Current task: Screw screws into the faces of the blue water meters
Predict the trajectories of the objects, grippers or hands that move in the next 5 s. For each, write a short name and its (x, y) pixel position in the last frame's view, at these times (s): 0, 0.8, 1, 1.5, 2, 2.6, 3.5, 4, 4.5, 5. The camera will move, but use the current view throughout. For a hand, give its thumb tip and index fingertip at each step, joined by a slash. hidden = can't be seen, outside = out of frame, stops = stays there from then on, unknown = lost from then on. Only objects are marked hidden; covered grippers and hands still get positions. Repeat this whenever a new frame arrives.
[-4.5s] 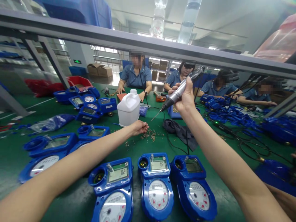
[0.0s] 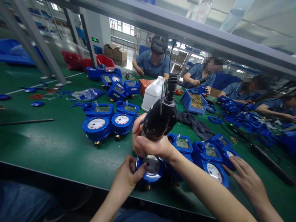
black and silver electric screwdriver: (157, 123) (193, 107) (201, 107) (213, 107) (219, 110) (238, 112) (214, 113) (197, 125) (198, 125) (253, 112)
left hand: (147, 163)/(138, 163) (127, 150)/(140, 151) (136, 157)/(142, 161) (138, 161)/(133, 172) (141, 164)/(141, 167) (141, 159)/(138, 147) (145, 161)/(141, 165) (145, 161)/(140, 166) (146, 159)/(140, 165) (130, 152)/(137, 155)
right hand: (129, 144)/(133, 130) (176, 108)/(172, 105) (188, 101)/(186, 100) (203, 102)/(198, 102) (205, 103)/(206, 107) (226, 110)/(221, 106) (179, 122)/(182, 125) (173, 132)/(176, 129) (177, 136)/(175, 124) (255, 99)/(245, 100)

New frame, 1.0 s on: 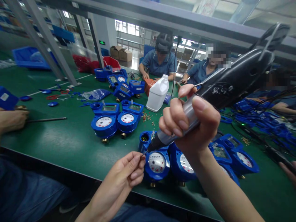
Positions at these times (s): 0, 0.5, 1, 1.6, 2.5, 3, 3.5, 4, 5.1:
black and silver electric screwdriver: (206, 102) (218, 101) (225, 105) (247, 107) (221, 110) (202, 123) (204, 123) (265, 107) outside
left hand: (141, 154)/(146, 159) (142, 158)/(137, 169) (146, 161)/(146, 165) (145, 157)/(143, 145) (149, 159)/(146, 162) (150, 159)/(145, 164) (150, 157)/(145, 162) (134, 149)/(141, 153) (170, 169)/(166, 175)
right hand: (192, 97)/(189, 96) (207, 96)/(202, 97) (209, 97)/(210, 102) (234, 104)/(228, 101) (183, 119)/(187, 122) (177, 130)/(181, 127) (182, 133)/(179, 122) (267, 93)/(256, 95) outside/(294, 102)

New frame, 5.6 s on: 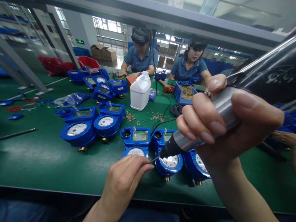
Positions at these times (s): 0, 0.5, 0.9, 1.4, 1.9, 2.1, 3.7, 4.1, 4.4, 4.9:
black and silver electric screwdriver: (236, 100) (235, 100) (234, 99) (236, 99) (243, 105) (243, 106) (178, 114) (178, 114) stops
left hand: (150, 165)/(150, 166) (150, 163)/(150, 168) (151, 164)/(153, 166) (153, 165)/(150, 168) (148, 160)/(149, 167) (148, 163)/(146, 170) (167, 176)/(169, 156) (166, 176)/(169, 157) stops
right hand: (218, 83)/(224, 90) (222, 82)/(224, 91) (243, 65)/(224, 93) (249, 54)/(224, 93) unknown

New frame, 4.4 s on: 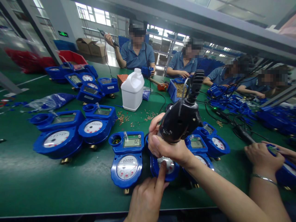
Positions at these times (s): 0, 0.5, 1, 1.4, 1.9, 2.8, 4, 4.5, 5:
black and silver electric screwdriver: (174, 123) (173, 124) hidden hidden hidden hidden hidden (256, 113) (221, 126)
left hand: (164, 182)/(165, 163) (162, 181)/(164, 163) (151, 168)/(163, 170) (156, 170)/(168, 174) (159, 168)/(161, 186) (158, 162)/(160, 178) (164, 177)/(163, 170) (167, 185)/(164, 165) (168, 182)/(165, 168)

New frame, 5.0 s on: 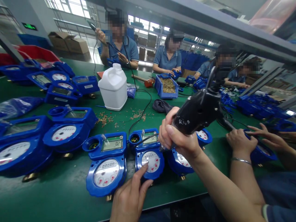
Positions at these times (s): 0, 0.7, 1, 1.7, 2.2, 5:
black and silver electric screwdriver: (191, 117) (188, 117) (201, 104) hidden hidden hidden
left hand: (150, 180)/(148, 166) (150, 177)/(148, 167) (147, 179)/(146, 170) (142, 168)/(157, 168) (158, 183)/(156, 194) (181, 174)/(185, 162)
right hand: (162, 129)/(167, 126) (164, 132)/(159, 116) (186, 118)/(174, 102) unknown

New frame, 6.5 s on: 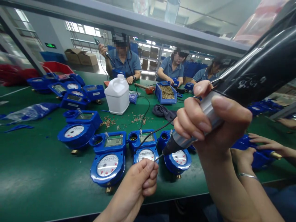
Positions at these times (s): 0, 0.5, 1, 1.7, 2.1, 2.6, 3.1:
black and silver electric screwdriver: (224, 96) (232, 99) (229, 100) (216, 119) (215, 120) (220, 105) (138, 43)
left hand: (154, 161)/(158, 169) (156, 159)/(160, 170) (170, 173)/(175, 162) (171, 168)/(177, 155) (172, 168)/(176, 156) (171, 166)/(174, 156) (150, 172)/(156, 167)
right hand: (218, 95)/(209, 94) (231, 96)/(218, 96) (205, 107)/(203, 102) (196, 121)/(200, 123) (198, 123)/(201, 122) (212, 115)/(198, 104) (123, 55)/(112, 56)

